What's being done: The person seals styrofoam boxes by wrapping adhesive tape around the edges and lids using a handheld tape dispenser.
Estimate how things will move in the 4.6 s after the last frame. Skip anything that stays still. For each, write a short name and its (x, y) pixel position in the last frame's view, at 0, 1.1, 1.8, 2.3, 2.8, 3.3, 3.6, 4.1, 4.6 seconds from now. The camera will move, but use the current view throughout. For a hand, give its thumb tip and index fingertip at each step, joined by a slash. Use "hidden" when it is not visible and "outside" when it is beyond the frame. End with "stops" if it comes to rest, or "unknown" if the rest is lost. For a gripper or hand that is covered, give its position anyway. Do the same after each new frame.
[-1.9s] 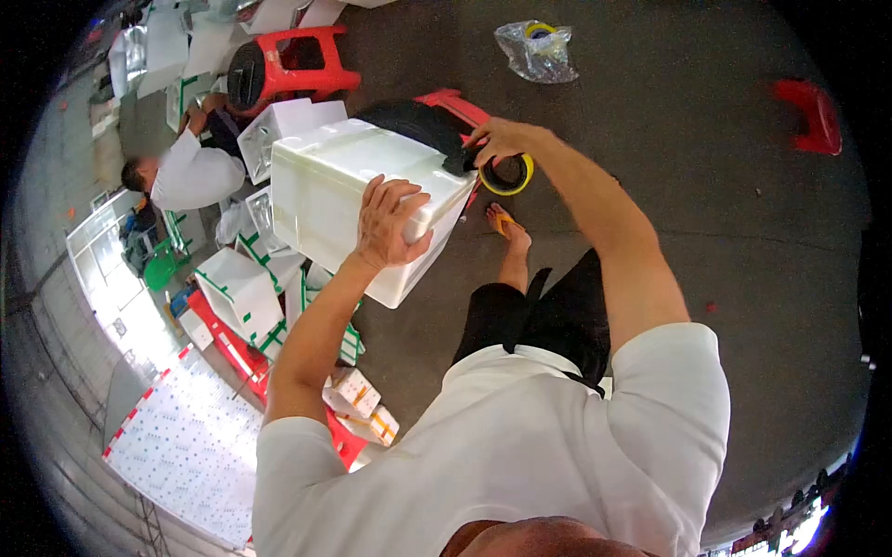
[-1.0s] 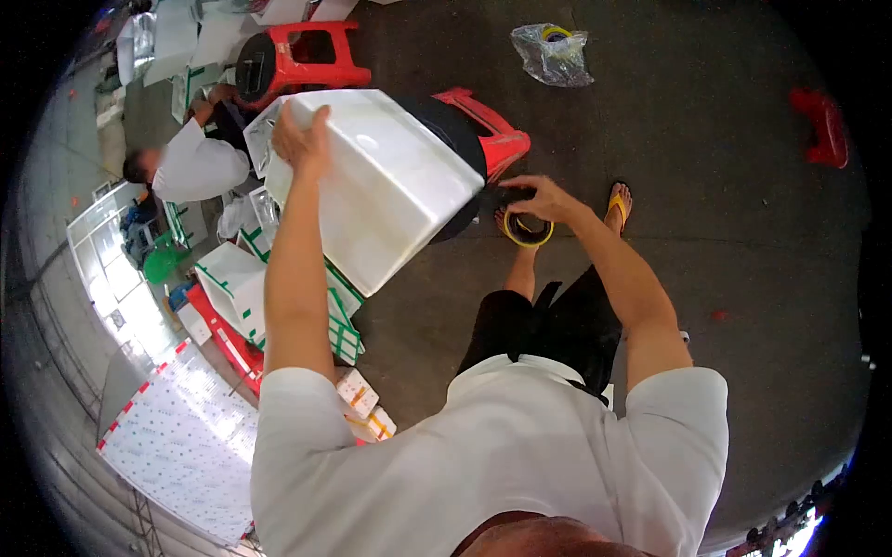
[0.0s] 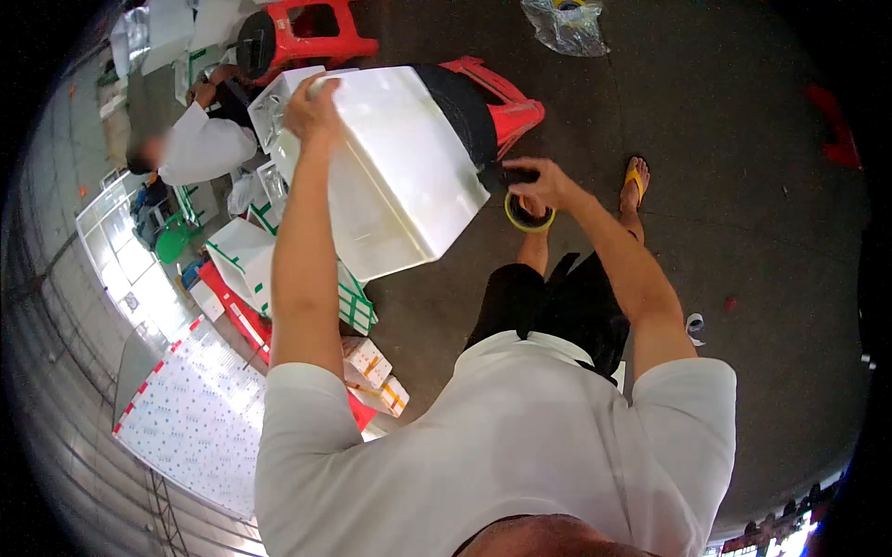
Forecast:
tape dispenser with yellow tape roll: (523, 202) (523, 180) (508, 128) (465, 123) (489, 209) (521, 174) (418, 135) (514, 262) (488, 148)
taped white styrofoam box: (386, 170) (369, 189) (363, 193) (356, 179) (357, 174) (346, 176) (353, 190) (364, 184) (363, 187)
left hand: (321, 82)/(312, 80) (286, 115)/(262, 127) (440, 196)/(402, 138) (400, 139)/(351, 92) (327, 106)/(285, 116) (408, 152)/(351, 112) (389, 158)/(337, 120) (357, 129)/(304, 123) (323, 120)/(290, 135)
right hand: (513, 188)/(506, 164) (532, 160)/(546, 139) (481, 122)/(462, 101) (447, 100)/(447, 67) (481, 198)/(476, 161) (488, 157)/(473, 130) (395, 123)/(401, 98) (501, 260)/(493, 226) (496, 141)/(541, 124)

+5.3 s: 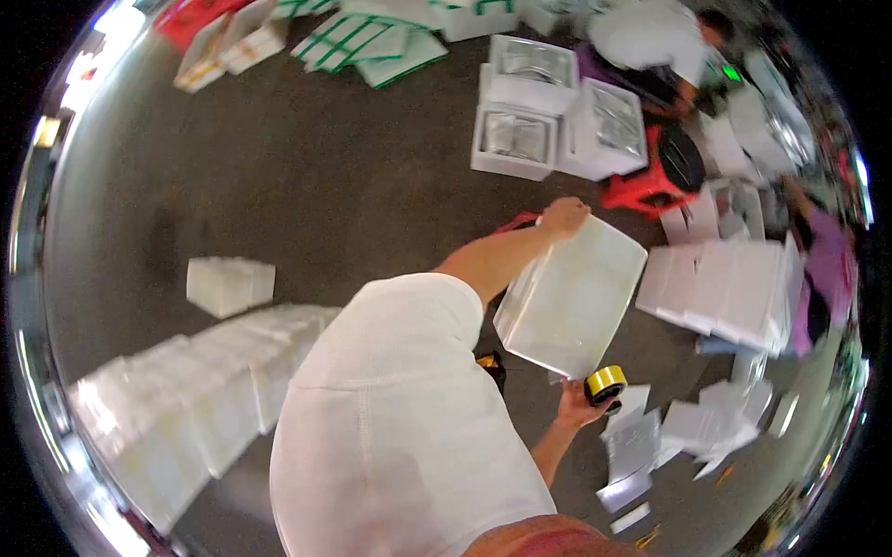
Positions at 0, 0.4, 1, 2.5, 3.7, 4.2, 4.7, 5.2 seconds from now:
tape dispenser with yellow tape roll: (605, 387) (624, 359) (514, 402) (273, 444) (307, 428) (429, 467) (533, 473) (534, 448)
taped white styrofoam box: (571, 295) (571, 297) (454, 379) (327, 415) (320, 384) stops
left hand: (589, 212)/(583, 212) (553, 231)/(542, 231) (360, 447)/(366, 440) (340, 456)/(341, 445) (335, 420)/(341, 420) (345, 496)/(350, 498) (365, 457)/(362, 444) (348, 381)/(351, 381)
right hand: (613, 400)/(606, 378) (640, 366)/(628, 352) (521, 406)/(512, 389) (272, 451)/(275, 439) (305, 431)/(303, 420) (418, 467)/(446, 455) (541, 469)/(541, 466) (549, 445)/(544, 443)

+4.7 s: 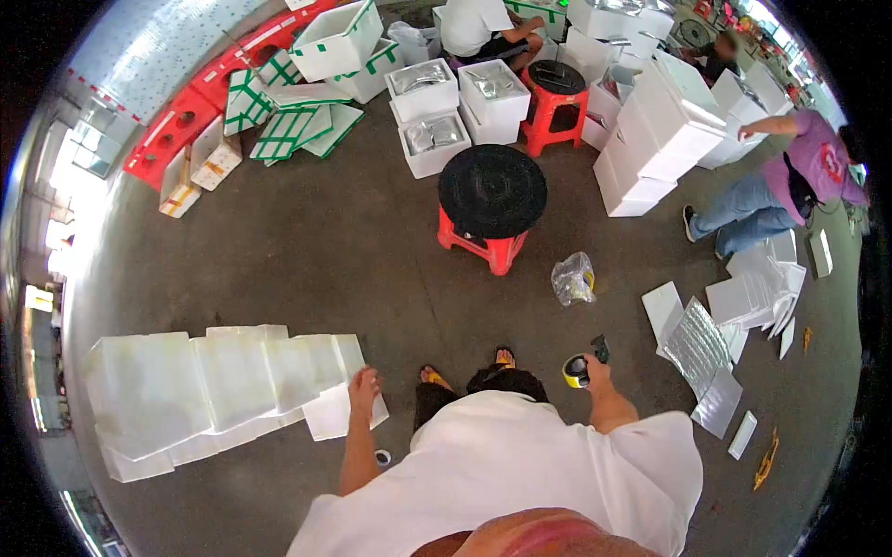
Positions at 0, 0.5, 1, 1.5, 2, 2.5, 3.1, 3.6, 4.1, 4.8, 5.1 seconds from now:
tape dispenser with yellow tape roll: (581, 368) (555, 321) (494, 228) (464, 104) (436, 49) (436, 69) (426, 77) (489, 179) (486, 203) (404, 156) (393, 151)
foil-lined white styrofoam box: (422, 89) (422, 89) (422, 89) (422, 89) (422, 89) (423, 89) (412, 85) (495, 167) (493, 174) (488, 165) (488, 165)
left hand: (372, 371)/(369, 367) (348, 326)/(353, 331) (341, 164)/(344, 167) (303, 154)/(305, 158) (363, 77)/(361, 80) (397, 90)/(394, 96) (382, 65)/(386, 68) (482, 127)/(483, 130) (567, 70)/(567, 73) (667, 51)/(657, 54) (647, 32)/(650, 39)
right hand: (585, 353)/(587, 358) (565, 306)/(563, 313) (504, 215)/(505, 224) (469, 101)/(469, 105) (437, 45)/(442, 52) (434, 63)/(449, 71) (424, 73)/(435, 83) (486, 173)/(490, 197) (489, 195)/(487, 226) (405, 150)/(398, 162) (391, 145)/(390, 159)

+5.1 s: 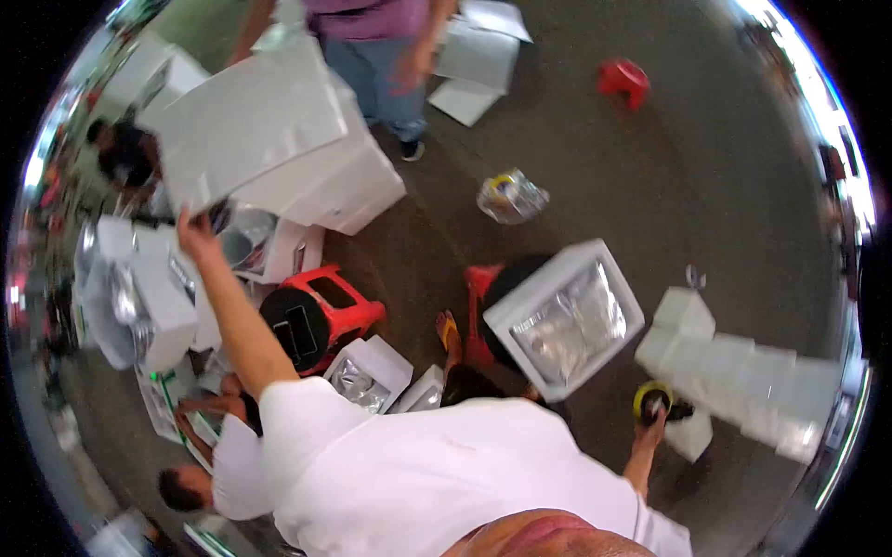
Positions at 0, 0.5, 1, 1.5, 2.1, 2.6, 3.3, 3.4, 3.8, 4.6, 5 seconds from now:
tape dispenser with yellow tape roll: (656, 404) (671, 321) (715, 275) (622, 303) (627, 297) (638, 280) (652, 289) (652, 287) (652, 275) stops
foil-lined white styrofoam box: (564, 319) (564, 319) (564, 319) (564, 319) (567, 322) (577, 322) (585, 314) (584, 311) (585, 310) (589, 308) (579, 314)
white styrofoam lid: (251, 123) (603, 296) (631, 274) (582, 325) (583, 325) (605, 321) (619, 314) (619, 311) (621, 307) (625, 302) (608, 310)
left hand: (186, 210)/(192, 203) (532, 360)/(529, 348) (584, 365)/(569, 348) (555, 381)/(535, 380) (572, 389)/(554, 390) (637, 333)/(636, 312) (638, 318)/(650, 294) (639, 316)/(649, 293) (640, 313)/(649, 292) (640, 298)/(645, 277) (635, 291)/(639, 269)
right hand: (664, 406)/(660, 400) (681, 330)/(676, 318) (726, 284)/(713, 270) (633, 306)/(626, 283) (637, 299)/(625, 277) (650, 280)/(633, 275) (660, 281)/(650, 281) (661, 275)/(651, 272) (660, 263)/(651, 250) (659, 276)/(643, 266) (656, 264)/(641, 252)

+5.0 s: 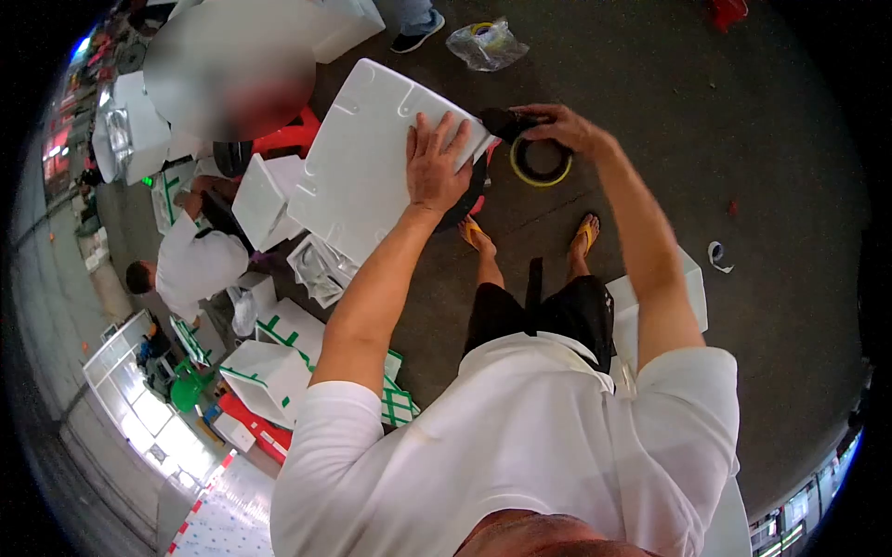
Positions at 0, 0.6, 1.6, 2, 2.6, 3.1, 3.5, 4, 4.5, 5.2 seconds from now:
tape dispenser with yellow tape roll: (532, 150) (529, 155) (489, 170) (496, 207) (521, 207) (470, 152) (510, 175) (539, 244) (500, 157) (495, 77)
foil-lined white styrofoam box: (386, 163) (380, 160) (389, 158) (388, 166) (384, 162) (382, 168) (390, 180) (401, 156) (396, 158) (401, 153)
white styrofoam lid: (382, 162) (376, 159) (373, 156) (378, 167) (375, 162) (369, 168) (385, 180) (394, 155) stops
left hand: (467, 156)/(468, 121) (464, 143)/(459, 106) (431, 151)/(402, 121) (405, 106)/(362, 104) (410, 100)/(377, 87) (419, 160)/(385, 134) (413, 123)/(369, 118) (437, 100)/(398, 82) (399, 77)/(361, 75) (436, 104)/(401, 83)
right hand: (524, 131)/(513, 108) (518, 138)/(516, 111) (479, 154)/(467, 133) (495, 194)/(494, 165) (508, 190)/(496, 161) (455, 141)/(443, 121) (507, 159)/(503, 132) (529, 232)/(518, 203) (514, 151)/(538, 145) (511, 64)/(525, 52)

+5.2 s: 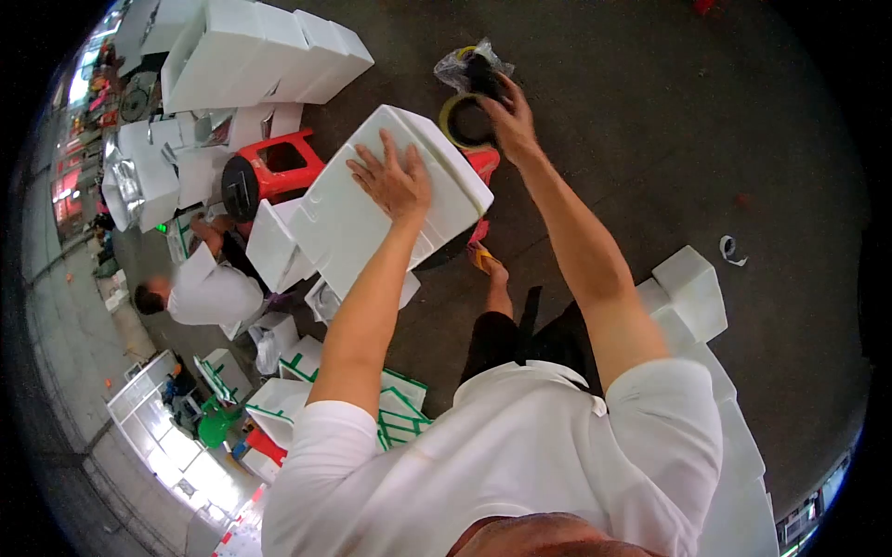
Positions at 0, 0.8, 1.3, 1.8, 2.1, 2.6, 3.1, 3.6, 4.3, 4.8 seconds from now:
tape dispenser with yellow tape roll: (471, 111) (515, 173) (495, 196) (479, 185) (515, 246) (513, 204) (513, 259) (482, 200) (380, 282) (459, 316)
foil-lined white styrofoam box: (393, 199) (413, 203) (391, 213) (386, 224) (394, 214) (409, 204) (410, 201) (382, 208) (299, 275) (344, 258)
white styrofoam lid: (383, 203) (393, 203) (366, 216) (362, 228) (372, 218) (390, 206) (393, 199) (375, 208) (255, 206) (279, 218)
left hand: (417, 148)/(381, 132) (450, 199)/(427, 151) (400, 164)/(352, 144) (392, 153)/(343, 144) (409, 171)/(360, 148) (456, 183)/(403, 143) (410, 122)/(350, 125) (354, 118)/(321, 139) (242, 270)/(266, 258) (269, 269)/(288, 254)
right hand: (483, 97)/(497, 79) (508, 171)/(498, 150) (489, 191)/(485, 170) (470, 178)/(464, 156) (502, 231)/(489, 209) (507, 198)/(499, 177) (504, 257)/(488, 233) (503, 182)/(506, 179) (395, 272)/(380, 259) (472, 309)/(463, 302)

